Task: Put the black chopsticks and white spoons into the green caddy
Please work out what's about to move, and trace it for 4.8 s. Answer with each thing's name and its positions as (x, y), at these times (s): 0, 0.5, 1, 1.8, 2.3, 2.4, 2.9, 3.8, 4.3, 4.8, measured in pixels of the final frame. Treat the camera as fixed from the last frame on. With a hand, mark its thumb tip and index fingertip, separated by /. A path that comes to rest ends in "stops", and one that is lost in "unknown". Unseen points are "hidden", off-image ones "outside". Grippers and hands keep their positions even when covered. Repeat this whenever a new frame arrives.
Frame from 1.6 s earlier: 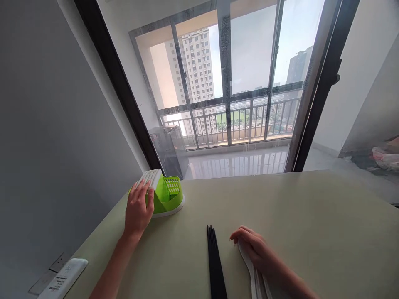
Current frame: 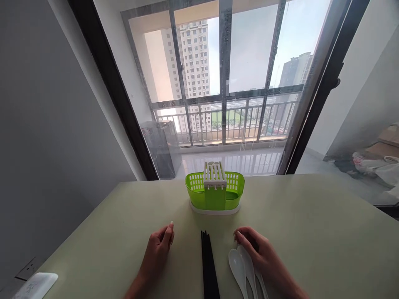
green plastic caddy: (215, 191) (215, 191) (215, 191) (215, 191) (215, 191) (214, 191) (216, 192) (225, 195) (225, 196) (226, 198)
pair of black chopsticks: hidden hidden hidden hidden hidden hidden hidden hidden (200, 266) (179, 236)
left hand: (173, 224)/(167, 242) (177, 226)/(173, 245) (178, 227)/(176, 246) (178, 227)/(176, 246) (178, 227)/(175, 246) (178, 227)/(176, 246) (178, 227)/(176, 246) (207, 270)/(196, 267) (201, 266)/(196, 266) (177, 241)/(178, 240)
right hand: (237, 234)/(235, 239) (240, 233)/(236, 231) (251, 219)/(250, 205) (246, 212)/(249, 196) (238, 192)/(244, 183) (238, 192)/(241, 183) (241, 194)/(235, 188) (253, 196)/(246, 188) (253, 198)/(247, 192) (253, 201)/(247, 194)

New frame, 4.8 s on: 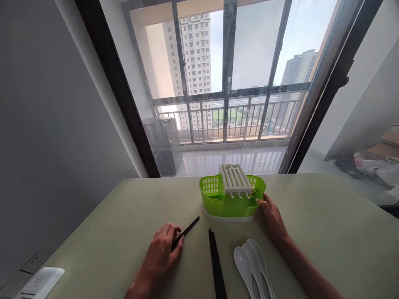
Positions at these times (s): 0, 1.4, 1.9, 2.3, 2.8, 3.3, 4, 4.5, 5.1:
pair of black chopsticks: (184, 233) (173, 227) (190, 244) (192, 251) (201, 244) (205, 235) (217, 181) stops
left hand: (182, 237)/(183, 236) (173, 231)/(175, 227) (191, 248)/(194, 244) (195, 250)/(197, 258) (203, 254)/(208, 259) (205, 257)/(211, 259) (202, 248)/(211, 270) (202, 248)/(210, 271) (198, 242)/(204, 264)
right hand: (258, 198)/(252, 192) (257, 171)/(248, 168) (193, 254)/(186, 228) (189, 237)/(192, 247) (193, 229)/(200, 243) (198, 219)/(204, 234) (218, 151)/(221, 159) (214, 154)/(218, 156) (213, 233)/(217, 244)

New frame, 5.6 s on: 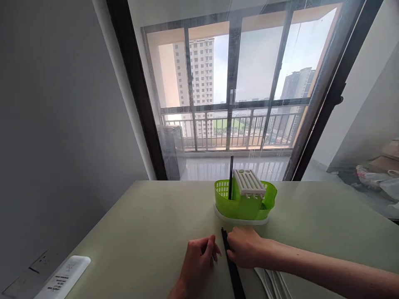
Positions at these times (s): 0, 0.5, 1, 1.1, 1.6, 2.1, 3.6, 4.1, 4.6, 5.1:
pair of black chopsticks: hidden hidden hidden hidden (235, 268) (235, 271) (236, 270) (237, 271) (237, 269) (228, 246)
left hand: (217, 236)/(220, 257) (217, 235)/(221, 258) (218, 235)/(221, 259) (218, 235)/(222, 259) (219, 236)/(222, 259) (220, 237)/(222, 261) (219, 237)/(221, 262) (219, 238)/(221, 263) (219, 237)/(220, 262) (228, 251)/(236, 254)

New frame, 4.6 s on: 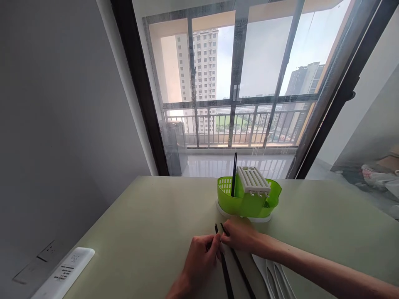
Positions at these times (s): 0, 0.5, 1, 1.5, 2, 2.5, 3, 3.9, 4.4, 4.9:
pair of black chopsticks: (239, 264) (231, 243) (221, 226) (220, 222) (224, 217) (238, 165) (232, 179) hidden hidden hidden
left hand: (221, 234)/(222, 257) (230, 248)/(238, 251) (224, 241)/(226, 238) (223, 239)/(224, 236) (224, 245)/(224, 241) (221, 242)/(222, 246) (220, 242)/(222, 249) (210, 223)/(214, 232) (210, 223)/(213, 234) (208, 222)/(211, 236)
right hand: (225, 236)/(231, 243) (220, 211)/(229, 220) (223, 209)/(223, 214) (223, 204)/(224, 208) (229, 195)/(235, 202) (246, 140)/(253, 145) (228, 159)/(235, 162) (225, 233)/(230, 238) (225, 262)/(222, 259) (222, 261)/(218, 255)

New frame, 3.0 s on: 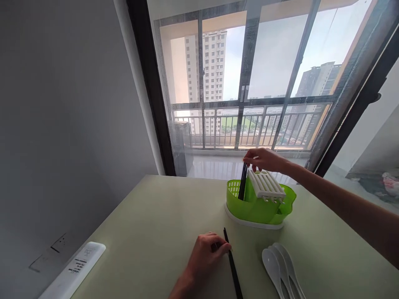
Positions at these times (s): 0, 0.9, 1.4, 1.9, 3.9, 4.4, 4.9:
pair of black chopsticks: (233, 267) (233, 267) (233, 269) (231, 265) (242, 171) stops
left hand: (230, 245)/(231, 252) (219, 225)/(222, 234) (219, 225)/(222, 237) (218, 224)/(220, 238) (246, 154)/(239, 157) (247, 160)/(239, 160) (204, 181)/(204, 186)
right hand: (239, 161)/(247, 164) (236, 236)/(240, 242) (234, 266)/(230, 263) (230, 264)/(226, 258) unknown

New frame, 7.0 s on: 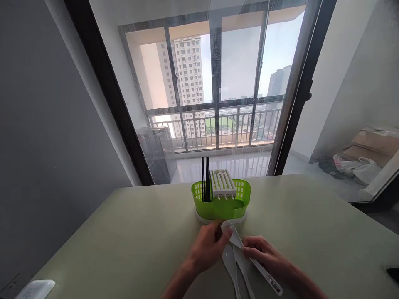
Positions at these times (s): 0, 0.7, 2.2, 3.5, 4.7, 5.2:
white spoon: (249, 256) (188, 195) (211, 200) stops
white spoon: (234, 274) (234, 274) (234, 274) (206, 195) (198, 196) (198, 197)
left hand: (232, 229)/(230, 234) (175, 190)/(178, 186) (204, 209)/(204, 198) (184, 184)/(181, 184) (195, 197)/(195, 193) (205, 234)/(207, 236)
right hand: (241, 249)/(252, 259) (245, 240)/(246, 249) (244, 242)/(247, 250) (245, 239)/(247, 248) (243, 240)/(246, 250) (246, 234)/(251, 246)

